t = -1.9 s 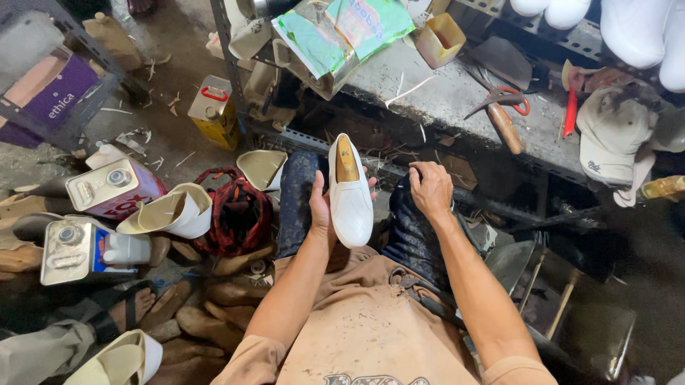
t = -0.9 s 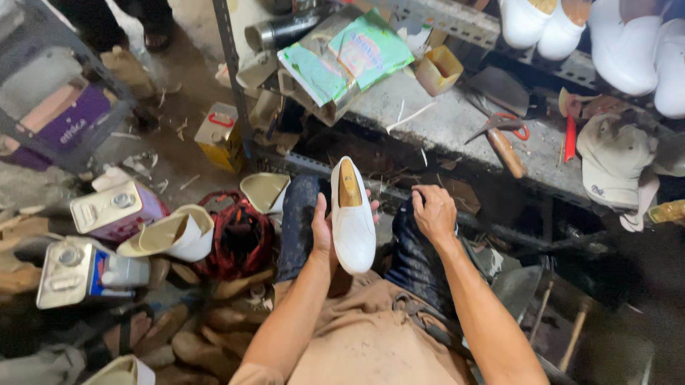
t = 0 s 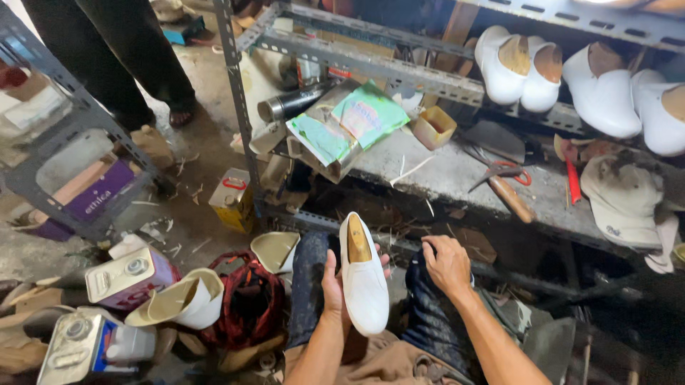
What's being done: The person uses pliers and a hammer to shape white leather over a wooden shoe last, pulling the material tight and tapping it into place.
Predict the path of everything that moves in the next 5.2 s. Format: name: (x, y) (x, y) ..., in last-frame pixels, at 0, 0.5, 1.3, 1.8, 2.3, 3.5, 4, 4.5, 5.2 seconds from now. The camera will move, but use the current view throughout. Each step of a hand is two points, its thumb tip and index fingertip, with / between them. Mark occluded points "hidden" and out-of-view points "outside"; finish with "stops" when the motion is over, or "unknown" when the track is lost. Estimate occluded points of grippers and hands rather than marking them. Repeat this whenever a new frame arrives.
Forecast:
white leather shoe on wooden last: (363, 275) (362, 268) (377, 249) (425, 235) (435, 234) (421, 278) (424, 279) (426, 278) (447, 258)
dark metal pliers: (437, 373) (437, 373) (437, 373) (457, 377) (514, 339) (463, 233) (473, 240) (464, 248) (486, 306)
left hand: (331, 258)/(371, 249) (330, 252)/(367, 245) (345, 229)/(383, 225) (394, 212)/(436, 214) (413, 214)/(445, 218) (429, 273)/(411, 247) (432, 259)/(415, 227) (439, 260)/(428, 234) (453, 283)/(450, 234)
right hand: (427, 251)/(425, 247) (426, 248)/(424, 245) (435, 258)/(430, 250) outside (489, 364)/(484, 352) (429, 265)/(448, 258) (447, 272)/(451, 260) (443, 283)/(448, 269) (485, 346)/(464, 335)

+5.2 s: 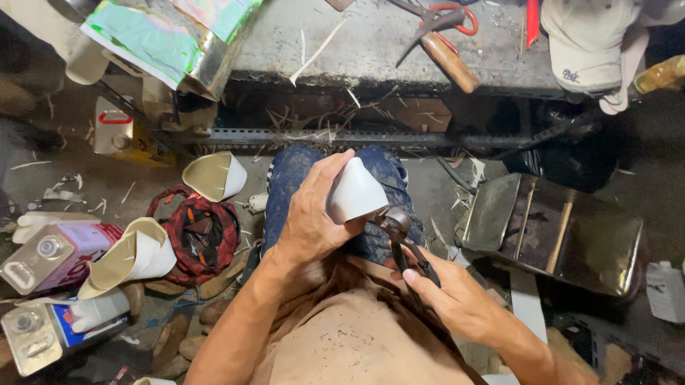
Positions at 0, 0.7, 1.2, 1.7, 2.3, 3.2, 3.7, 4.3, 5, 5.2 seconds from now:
white leather shoe on wooden last: (354, 194) (353, 186) (339, 227) (350, 205) (338, 184) (342, 231) (335, 187) (348, 186) (341, 176) (343, 179)
dark metal pliers: (405, 242) (397, 233) (387, 277) (395, 258) (380, 236) (430, 262) (412, 240) (382, 220) (369, 199) (368, 202)
left hand: (368, 220)/(351, 161) (368, 213)/(351, 153) (357, 259)/(303, 202) (349, 231)/(341, 178) (349, 209)/(326, 154) (354, 256)/(318, 201) (354, 213)/(319, 157) (357, 144)/(355, 141) (344, 131)/(346, 122) (345, 136)/(345, 125)
right hand: (409, 279)/(391, 264) (399, 264)/(402, 279) (394, 284)/(387, 269) (394, 286)/(377, 293) (388, 270)/(366, 264) (438, 290)/(444, 302) (413, 268)/(400, 260) (386, 251)/(373, 238) (372, 219)/(367, 224) (371, 220)/(371, 233)

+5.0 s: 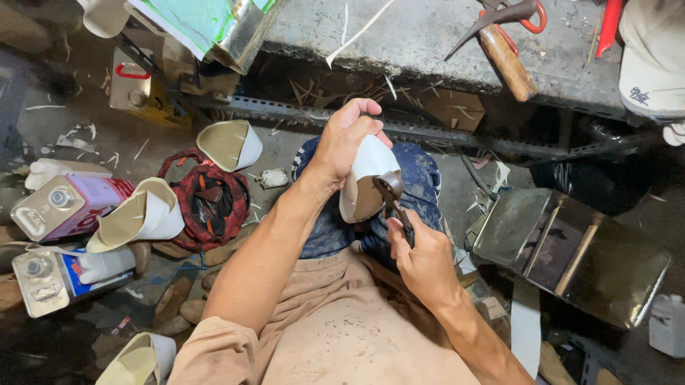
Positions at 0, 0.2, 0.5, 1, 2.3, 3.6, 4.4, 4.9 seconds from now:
white leather shoe on wooden last: (368, 178) (370, 181) (370, 185) (365, 196) (371, 186) (359, 198) (364, 199) (362, 214)
white slip-on shoe on wooden last: hidden hidden hidden outside (493, 275) (510, 278) (531, 226) outside
dark metal pliers: (393, 203) (392, 206) (396, 218) (387, 225) (421, 274) stops
left hand: (380, 130)/(382, 119) (380, 135)/(381, 122) (372, 154)/(370, 141) (371, 198)/(355, 154) (429, 226)/(434, 180) (415, 232)/(414, 199) (412, 235)/(405, 219) (366, 185)/(366, 167)
right hand: (396, 229)/(389, 233) (395, 231)/(392, 243) (403, 243)/(406, 264) (394, 252)/(398, 262) (514, 260)/(497, 236) (506, 277)/(506, 248) (508, 235)/(503, 210) outside

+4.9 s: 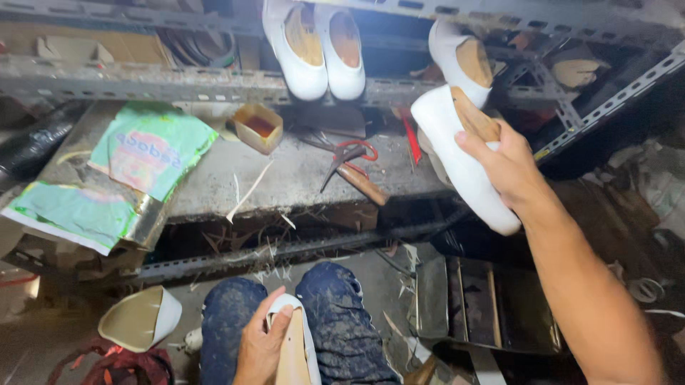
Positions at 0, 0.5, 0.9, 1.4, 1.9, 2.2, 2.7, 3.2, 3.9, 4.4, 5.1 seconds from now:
white leather shoe on wooden last: (293, 344) (301, 321) (312, 336) (307, 349) (304, 350) (305, 345) (298, 304) (299, 318) (296, 331) (297, 315) (302, 313)
white slip-on shoe on wooden last: (467, 155) (403, 64) (415, 78) stops
wooden-handled cobbler's hammer: (356, 178) (356, 178) (348, 167) (364, 286) (341, 309) (362, 194) (379, 173) stops
left hand: (288, 314)/(286, 296) (300, 302)/(298, 288) (313, 298)/(312, 285) (320, 313)/(304, 280) (318, 316)/(303, 281) (289, 354)/(282, 329) (285, 347)/(274, 309) (285, 353)/(279, 328) (313, 350)/(295, 314) (309, 361)/(280, 295) (290, 362)/(273, 309)
right hand: (461, 143)/(473, 135) (393, 41)/(427, 37) (349, 185)/(354, 167) (353, 295)/(351, 299) (328, 312)/(324, 300) (360, 203)/(365, 193) (375, 208)/(374, 194) (374, 275)/(371, 260) (322, 343)/(323, 272) (315, 306)/(320, 261) (365, 219)/(360, 212)

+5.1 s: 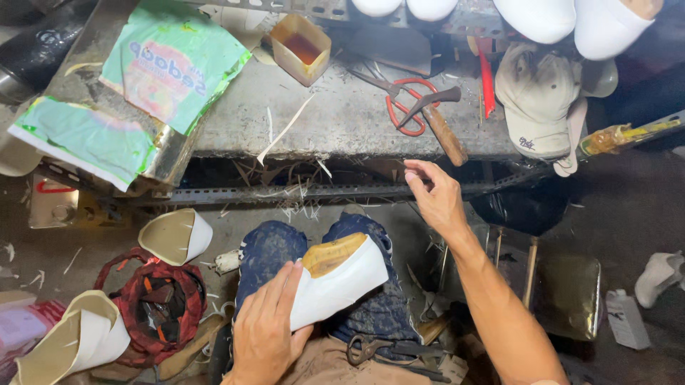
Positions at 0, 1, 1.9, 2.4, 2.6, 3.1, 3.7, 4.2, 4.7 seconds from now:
white leather shoe on wooden last: (330, 278) (334, 275) (340, 279) (330, 285) (326, 287) (320, 291) (320, 291) (328, 281) (336, 276)
wooden-handled cobbler's hammer: (440, 126) (440, 126) (439, 124) (391, 132) stops
left hand: (312, 323)/(299, 271) (292, 296)/(298, 269) (293, 298)/(298, 278) unknown
right hand: (412, 181)/(406, 171) (345, 112)/(338, 101) (439, 141)/(449, 122) (421, 127)/(420, 115) (481, 106)/(479, 100) (484, 131)/(478, 124) (482, 128)/(477, 114) (482, 126)/(479, 117) (456, 115)/(459, 115)

